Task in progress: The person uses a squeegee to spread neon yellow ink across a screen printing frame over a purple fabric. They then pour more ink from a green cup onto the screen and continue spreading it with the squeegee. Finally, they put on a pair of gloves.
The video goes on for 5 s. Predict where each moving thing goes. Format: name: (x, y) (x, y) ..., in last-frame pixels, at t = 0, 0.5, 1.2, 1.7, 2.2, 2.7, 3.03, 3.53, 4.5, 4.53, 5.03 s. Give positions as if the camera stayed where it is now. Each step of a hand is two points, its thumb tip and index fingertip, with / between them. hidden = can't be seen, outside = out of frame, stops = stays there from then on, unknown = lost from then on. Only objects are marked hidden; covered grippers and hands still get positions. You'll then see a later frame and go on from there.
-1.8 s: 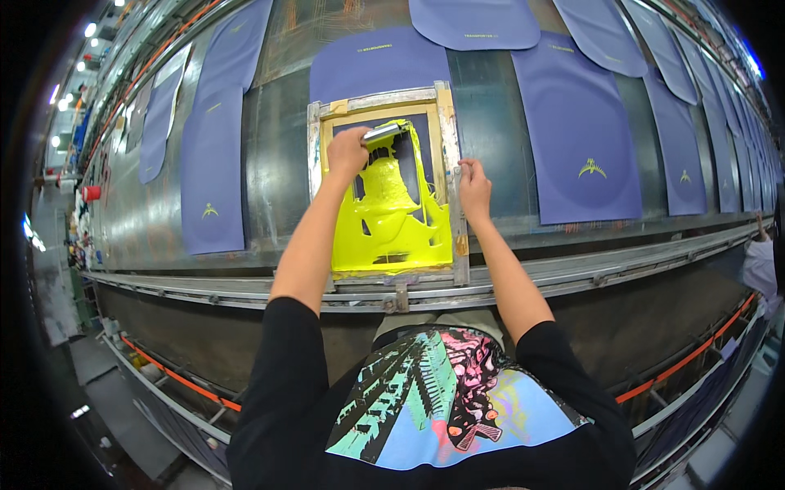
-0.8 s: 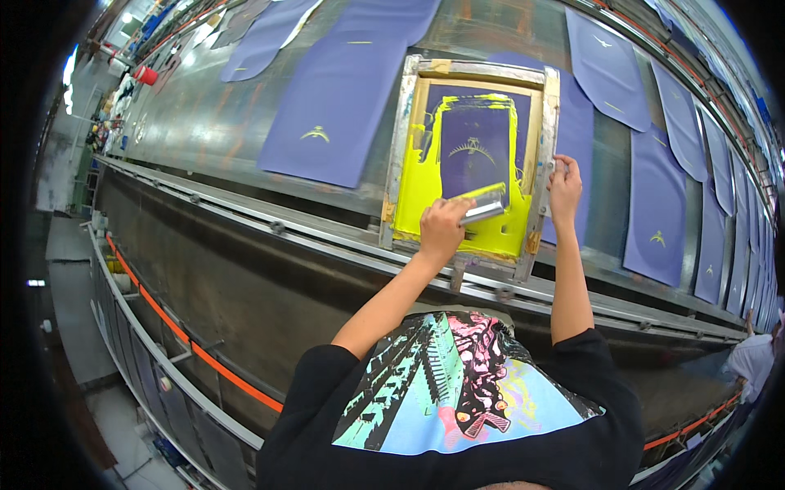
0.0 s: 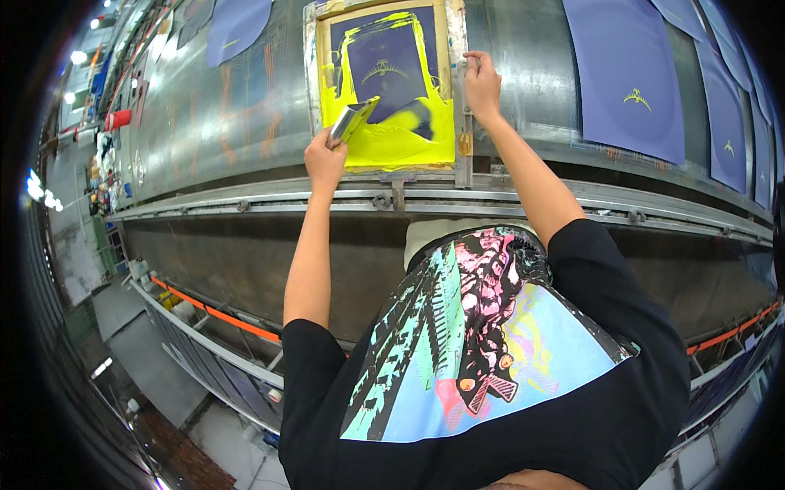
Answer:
wooden screen printing frame with yellow ink: (388, 86) (393, 95) (397, 85) (392, 88) (391, 83) (395, 86) (396, 91) (273, 100) (271, 110) (271, 111) (264, 122)
metal-handled squeegee: (352, 122) (397, 136) (392, 95) (391, 48) (394, 79) (397, 62) (402, 129) (289, 152) (255, 164) (255, 165) (249, 171)
left hand: (340, 147)/(337, 135) (389, 144)/(393, 135) (377, 109)/(391, 97) (372, 55)/(384, 46) (371, 87)/(384, 76) (375, 70)/(388, 61) (386, 137)/(401, 125) (274, 162)/(280, 148) (243, 168)/(247, 159) stops
right hand: (472, 60)/(469, 59) (479, 65)/(478, 63) (480, 67)/(480, 66) (478, 66)/(477, 65) (478, 64)/(478, 64) (477, 64)/(476, 64) (483, 63)/(481, 61) (329, 68)/(331, 63) (445, 166)/(449, 171) (444, 166)/(448, 171) (439, 176)/(441, 180)

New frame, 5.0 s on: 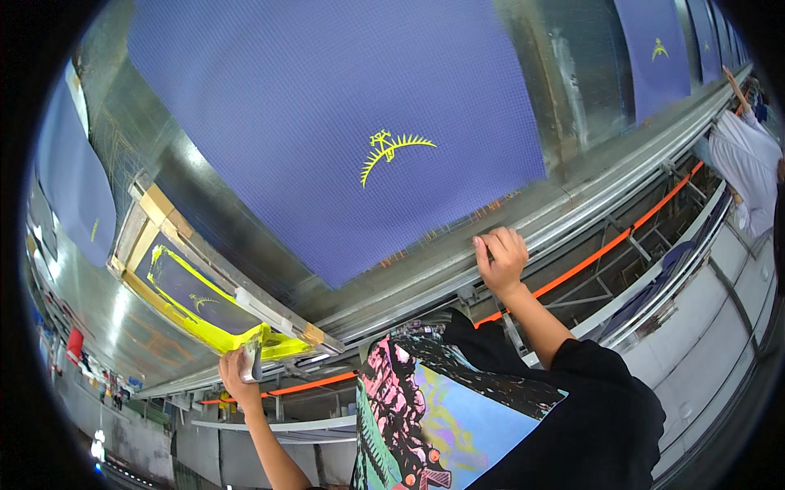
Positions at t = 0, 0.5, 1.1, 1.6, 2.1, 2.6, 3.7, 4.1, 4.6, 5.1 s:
wooden screen printing frame with yellow ink: (206, 292) (211, 286) (219, 314) (201, 361) (179, 381) (207, 416) (178, 407) (163, 374) (131, 387) (118, 401)
metal-handled squeegee: (251, 356) (255, 354) (283, 365) (184, 387) (189, 397) (245, 452) (227, 445) (192, 422) (158, 419) (138, 419)
left hand: (246, 363)/(240, 351) (248, 365)/(242, 353) (283, 372)/(276, 363) (197, 393)/(195, 385) (191, 410)/(197, 390) (248, 467)/(244, 444) (232, 457)/(228, 439) (198, 435)/(197, 415) (160, 428)/(162, 416) (142, 427)/(143, 417)
right hand: (476, 239)/(482, 241) (477, 239)/(489, 249) (248, 253)/(249, 226) (176, 325)/(173, 279) (138, 364)/(130, 309) (105, 320)/(105, 294) (93, 338)/(89, 323) (89, 283)/(92, 276) (87, 331)/(81, 319) (83, 369)/(82, 364)

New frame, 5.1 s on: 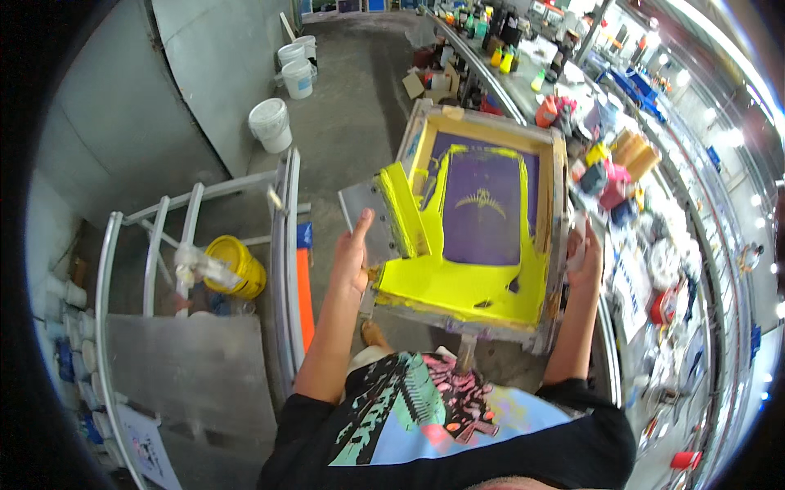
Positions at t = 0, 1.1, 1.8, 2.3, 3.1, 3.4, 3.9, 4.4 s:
wooden screen printing frame with yellow ink: (472, 223) (345, 54) (340, 22) (326, 29) (361, 6) (370, 1) outside (426, 6)
metal-handled squeegee: (384, 218) (306, 71) (309, 33) (309, 30) (347, 4) (367, 1) outside (424, 2)
left hand: (367, 223)/(375, 230) (291, 81)/(292, 90) (300, 38)/(299, 46) (303, 33)/(300, 41) (350, 9)/(345, 12) (362, 2)/(359, 7) outside/(393, 3) (427, 7)/(428, 12)
right hand: (591, 228)/(583, 218) (382, 46)/(381, 48) (359, 16)/(361, 15) (336, 22)/(337, 23) (370, 7)/(370, 7) (378, 5)/(378, 6) (414, 6)/(416, 7) (435, 16)/(436, 17)

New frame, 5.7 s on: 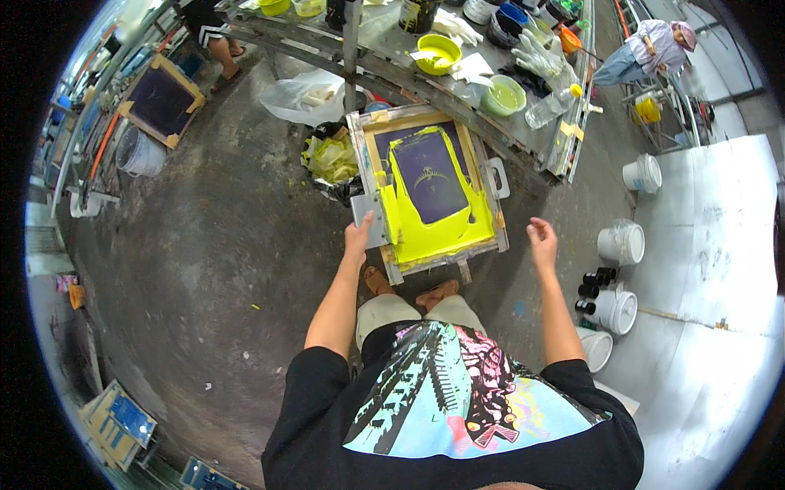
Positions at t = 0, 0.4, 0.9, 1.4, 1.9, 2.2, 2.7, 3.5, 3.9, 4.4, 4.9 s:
yellow-green ink cup: (437, 54) (437, 54) (437, 54) (437, 54) (437, 54) (432, 57) (429, 57) (311, 116) (310, 130) (322, 118) (318, 116)
pale ink spatula: (423, 55) (423, 55) (423, 55) (423, 55) (423, 55) (420, 57) (434, 55) (323, 103) (323, 134) (337, 142) (338, 137)
left hand: (372, 214)/(371, 220) (359, 218)/(358, 226) (303, 282)/(303, 291) (318, 190)/(318, 195) (409, 91)/(395, 64) (427, 81)/(413, 59) (426, 82)/(414, 55) (306, 147)/(306, 119) (300, 155)/(305, 127) (306, 138)/(327, 117) (302, 134)/(322, 113)
right hand: (530, 224)/(533, 217) (674, 326)/(728, 289) (638, 464)/(669, 475) (657, 379)/(704, 397) (403, 85)/(411, 62) (413, 80)/(414, 62) (428, 71)/(433, 60) (332, 125)/(323, 114) (319, 152)/(321, 141) (329, 156)/(335, 147) (333, 148)/(338, 139)

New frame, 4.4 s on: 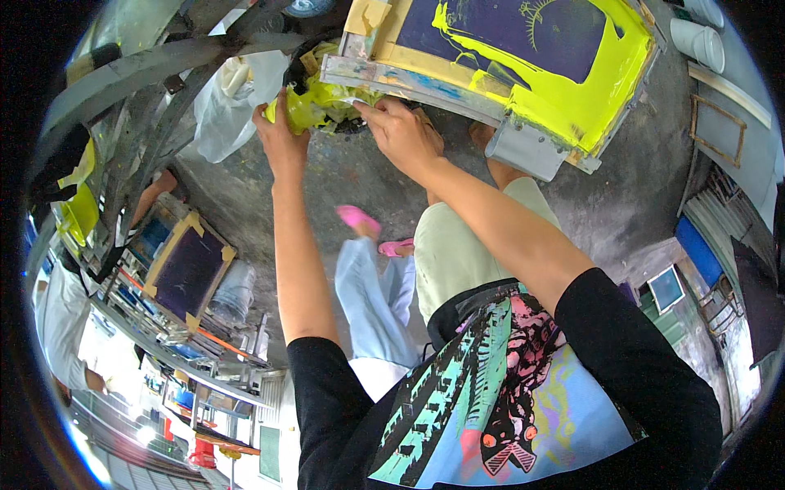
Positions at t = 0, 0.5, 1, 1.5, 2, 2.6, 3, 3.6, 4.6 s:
yellow-green ink cup: (290, 110) (286, 121) (297, 130) (289, 124) (293, 120) (287, 137) (278, 161) (279, 202) (359, 327)
pale ink spatula: (352, 102) (344, 96) (318, 92) (322, 89) (324, 95) (276, 144) (273, 124) (275, 198) (187, 242)
left hand: (304, 129)/(284, 90) (296, 139)/(275, 100) (308, 147)/(275, 124) (310, 137)/(273, 116) (315, 129)/(280, 105) (317, 139)/(276, 124) (320, 155)/(272, 133) (333, 181)/(263, 155) (362, 260)/(302, 237)
right hand: (368, 121)/(356, 105) (357, 109)/(345, 94) (337, 103)/(319, 93) (348, 101)/(323, 92) (352, 103)/(328, 98) (323, 124)/(293, 131) (302, 99)/(282, 108) (267, 170)/(266, 159) (686, 169)/(684, 165)

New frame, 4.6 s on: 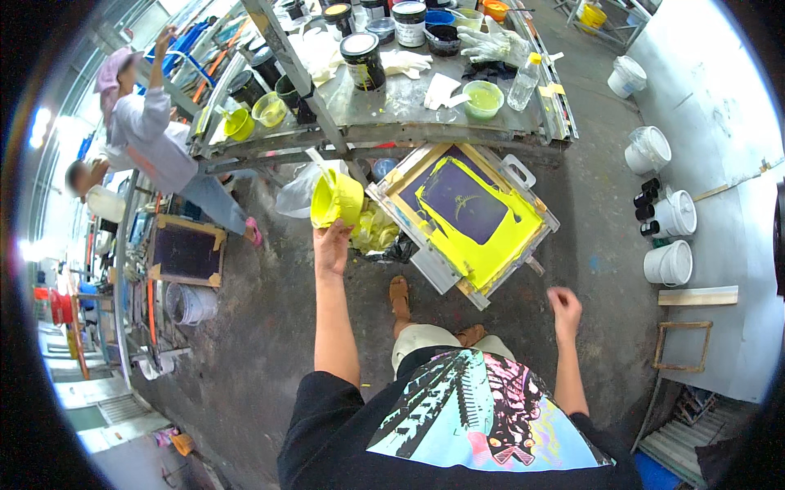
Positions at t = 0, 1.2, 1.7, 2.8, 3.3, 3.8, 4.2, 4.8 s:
metal-handled squeegee: (439, 266) (439, 266) (439, 266) (439, 266) (436, 266) (435, 256) (444, 187) (450, 175)
yellow-green ink cup: (336, 201) (461, 218) (502, 223) (386, 384) (452, 453) (441, 447) (402, 407) (401, 401)
pale ink spatula: (319, 163) (465, 184) (473, 220) (363, 407) (441, 476) (429, 471) (381, 429) (378, 424)
left hand: (339, 222)/(329, 205) (486, 238)/(444, 217) (524, 235)/(486, 226) (405, 388)/(383, 391) (467, 450)/(453, 457) (459, 447)/(445, 449) (422, 412)/(404, 413) (419, 407)/(401, 408)
right hand: (551, 291)/(553, 292) (483, 171)/(480, 164) (504, 186)/(487, 184) (541, 273)/(535, 270) (422, 288)/(420, 277) (418, 267)/(422, 251) (452, 179)/(437, 176) (465, 167)/(453, 170)

